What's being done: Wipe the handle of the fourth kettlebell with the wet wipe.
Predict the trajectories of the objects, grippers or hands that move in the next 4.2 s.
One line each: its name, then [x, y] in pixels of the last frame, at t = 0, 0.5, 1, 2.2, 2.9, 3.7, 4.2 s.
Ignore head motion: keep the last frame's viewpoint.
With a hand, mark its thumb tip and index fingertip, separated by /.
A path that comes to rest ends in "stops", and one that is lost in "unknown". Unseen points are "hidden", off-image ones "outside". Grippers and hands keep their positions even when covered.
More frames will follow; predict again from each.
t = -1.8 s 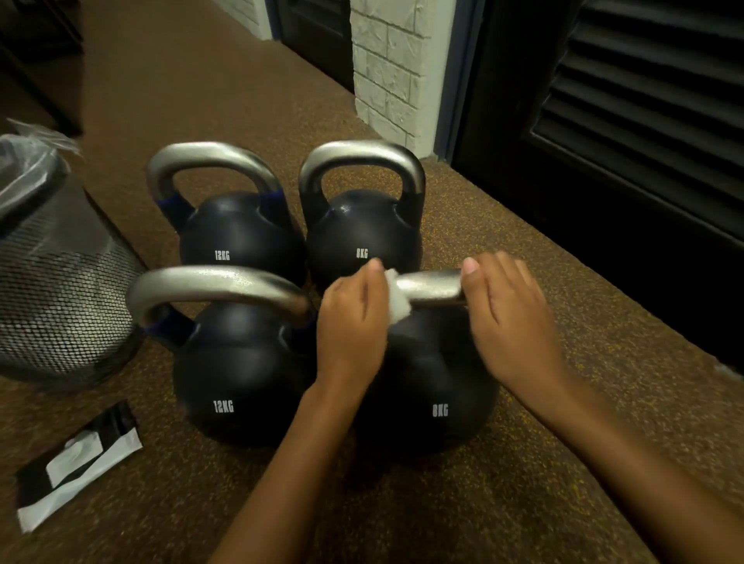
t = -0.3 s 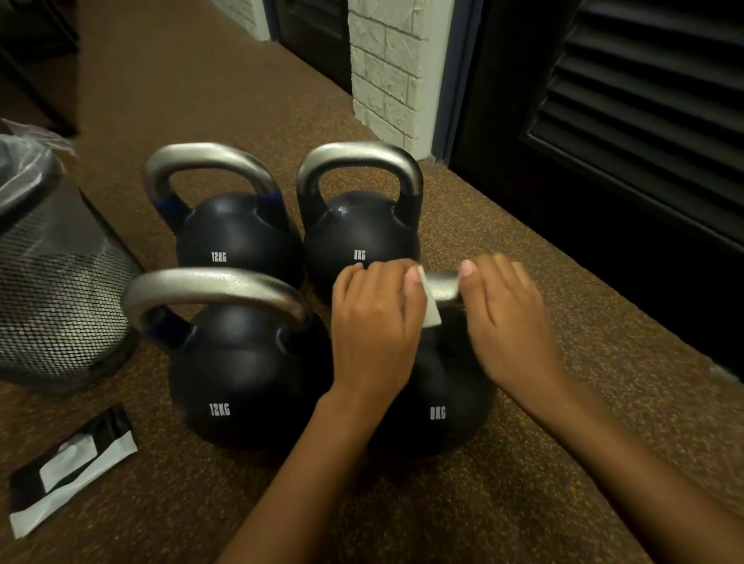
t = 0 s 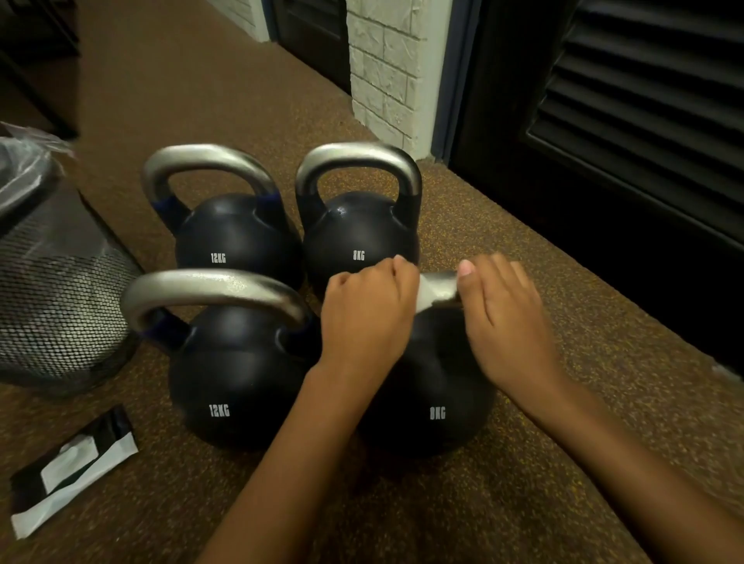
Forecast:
white wet wipe: [423, 294] [412, 293] [408, 304] [364, 318] [354, 331] [393, 297] [418, 272]
left hand: [399, 285]/[400, 293] [390, 260]/[396, 283] [392, 270]/[403, 280] [382, 325]/[356, 284] [381, 327]/[346, 297] [384, 284]/[403, 261] [407, 257]/[415, 271]

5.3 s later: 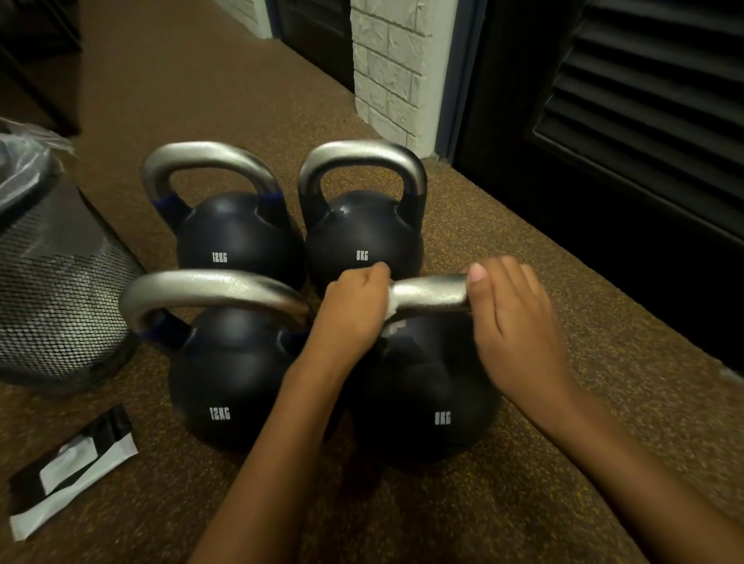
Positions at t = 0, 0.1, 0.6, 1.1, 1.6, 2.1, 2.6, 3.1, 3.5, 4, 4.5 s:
white wet wipe: [391, 305] [417, 300] hidden hidden hidden [514, 304] [514, 302] [514, 301] [506, 322] [519, 303] [498, 300]
left hand: [386, 266]/[391, 297] [392, 259]/[386, 253] [450, 274]/[460, 251] [376, 261]/[403, 274] [377, 262]/[395, 299] [376, 262]/[392, 311] [377, 260]/[398, 301] [375, 261]/[390, 309] [374, 260]/[389, 310] [376, 262]/[393, 299] [374, 261]/[392, 295]
right hand: [480, 268]/[465, 283] [479, 268]/[464, 283] [474, 262]/[456, 275] [407, 258]/[415, 284] [457, 239]/[454, 286] [521, 208]/[455, 286] [438, 233]/[442, 293] [543, 222]/[481, 286] [487, 334]/[514, 276] [490, 316]/[524, 256] [489, 311]/[497, 254]

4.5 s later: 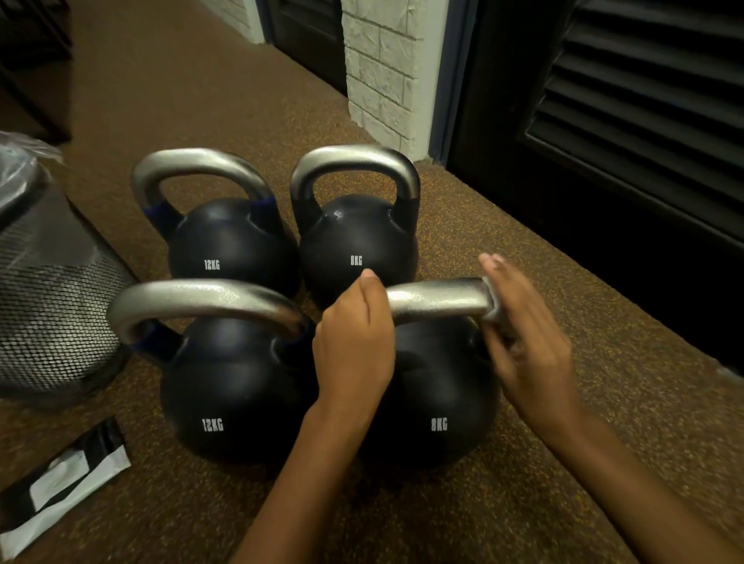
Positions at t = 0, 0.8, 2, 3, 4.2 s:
white wet wipe: [493, 305] [456, 313] [502, 311] [441, 322] [506, 320]
right hand: [484, 316]/[490, 259] [446, 314]/[432, 264] [474, 232]/[467, 305] [412, 244]/[437, 293] [534, 260]/[482, 284]

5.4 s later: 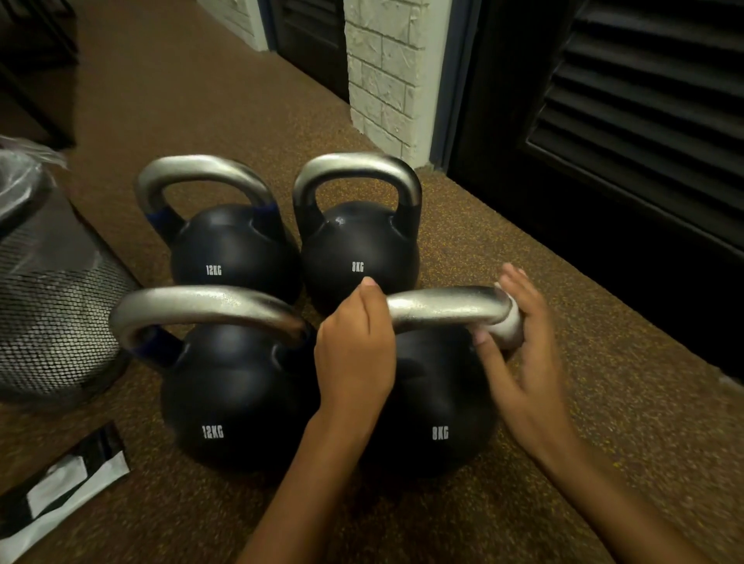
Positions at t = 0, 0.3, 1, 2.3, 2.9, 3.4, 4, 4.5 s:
white wet wipe: [507, 323] [504, 327] [514, 314] [437, 295] hidden hidden [515, 312] hidden
right hand: [478, 326]/[495, 276] [522, 270]/[474, 277] [509, 251]/[473, 312] [440, 286]/[433, 285] [403, 275]/[414, 299] [415, 288]/[413, 282] [525, 256]/[481, 297] [427, 308]/[434, 264]

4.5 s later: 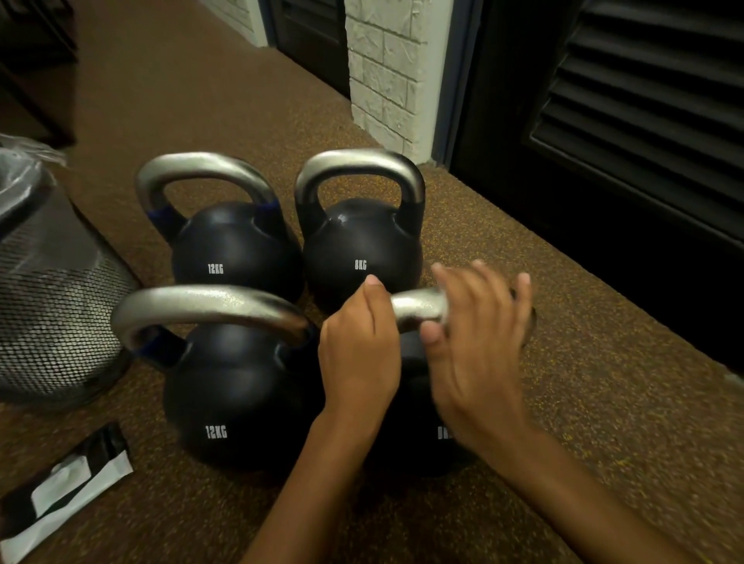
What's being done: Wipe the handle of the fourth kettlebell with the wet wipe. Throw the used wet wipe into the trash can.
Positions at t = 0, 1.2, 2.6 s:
white wet wipe: hidden [436, 295] outside
left hand: [373, 270]/[395, 305] [449, 260]/[438, 280] outside
right hand: [434, 307]/[439, 262] [424, 268]/[467, 188] outside

